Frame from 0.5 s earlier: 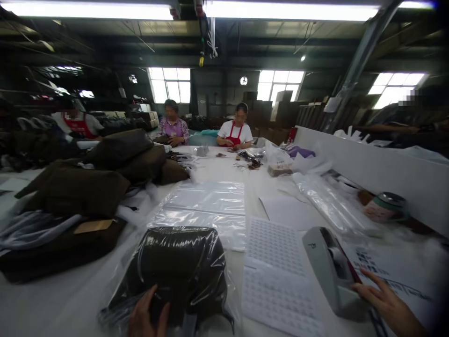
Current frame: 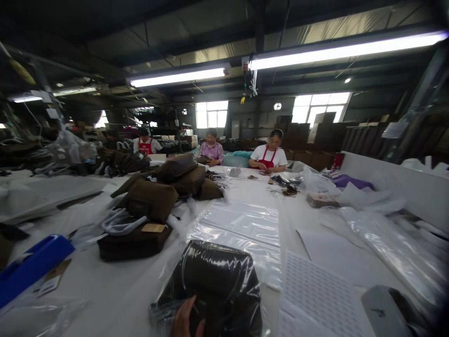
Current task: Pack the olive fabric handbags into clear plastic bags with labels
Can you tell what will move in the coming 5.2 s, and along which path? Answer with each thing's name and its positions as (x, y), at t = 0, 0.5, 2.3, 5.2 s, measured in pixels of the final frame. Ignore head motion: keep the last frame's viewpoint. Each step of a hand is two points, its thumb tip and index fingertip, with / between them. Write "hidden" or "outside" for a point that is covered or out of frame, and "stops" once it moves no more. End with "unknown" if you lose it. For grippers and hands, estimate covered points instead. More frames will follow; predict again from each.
clear plastic bag: (209, 309) (208, 320) (208, 314) hidden

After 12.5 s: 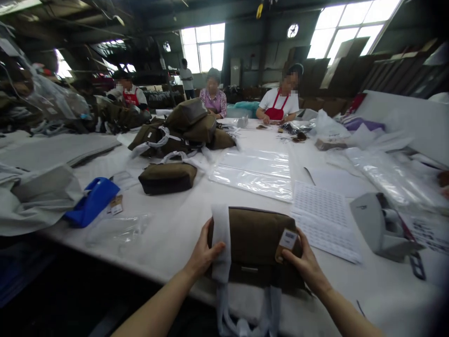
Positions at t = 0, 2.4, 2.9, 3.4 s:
clear plastic bag: (254, 172) (254, 172) (252, 168) (249, 165)
left hand: (222, 240)/(212, 217) (232, 173)/(234, 174) (241, 172)/(238, 177) (236, 173)/(234, 171)
right hand: (283, 244)/(292, 224) (265, 188)/(263, 182) (261, 187)/(259, 190) (268, 178)/(265, 178)

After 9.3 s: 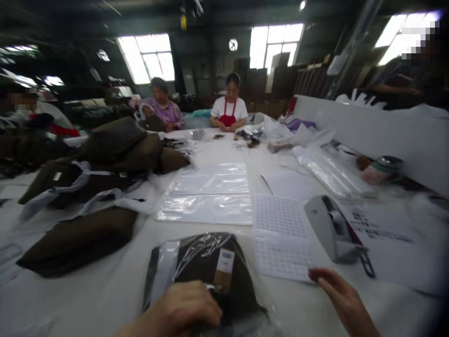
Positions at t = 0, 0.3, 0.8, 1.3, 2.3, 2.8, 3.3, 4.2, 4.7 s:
olive fabric handbag: hidden (204, 278) (204, 278) (204, 278) (204, 278) (203, 288) (205, 292) (188, 282) (175, 274)
clear plastic bag: hidden (209, 290) (209, 290) (209, 290) (209, 290) (197, 318) (204, 310) (176, 274) (157, 250)
sheet of white labels: (282, 236) (282, 236) (286, 242) (291, 238) (289, 241) (258, 241) stops
small white label sticker: hidden hidden hidden hidden (278, 261) (231, 248) (150, 266) hidden hidden
right hand: (317, 286)/(312, 277) (312, 278)/(308, 269) (314, 274)/(310, 265) (276, 257)/(276, 255) (279, 259)/(276, 262) (229, 249)/(233, 253) (153, 266)/(155, 269) unknown

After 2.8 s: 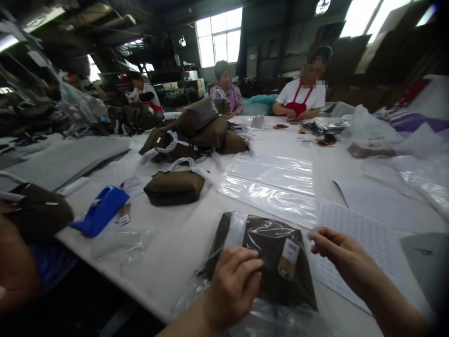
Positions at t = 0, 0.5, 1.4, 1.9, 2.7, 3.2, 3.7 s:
olive fabric handbag: (261, 257) (256, 261) (252, 246) (249, 236) (250, 253) (250, 233) (249, 199)
clear plastic bag: (254, 276) (252, 274) (242, 236) (235, 211) (249, 237) (258, 207) (253, 209)
small white label sticker: (311, 237) (224, 221) hidden hidden hidden hidden hidden
left hand: (259, 275)/(266, 263) (242, 268)/(233, 238) unknown
right hand: (312, 237)/(310, 242) (226, 222)/(229, 225) unknown

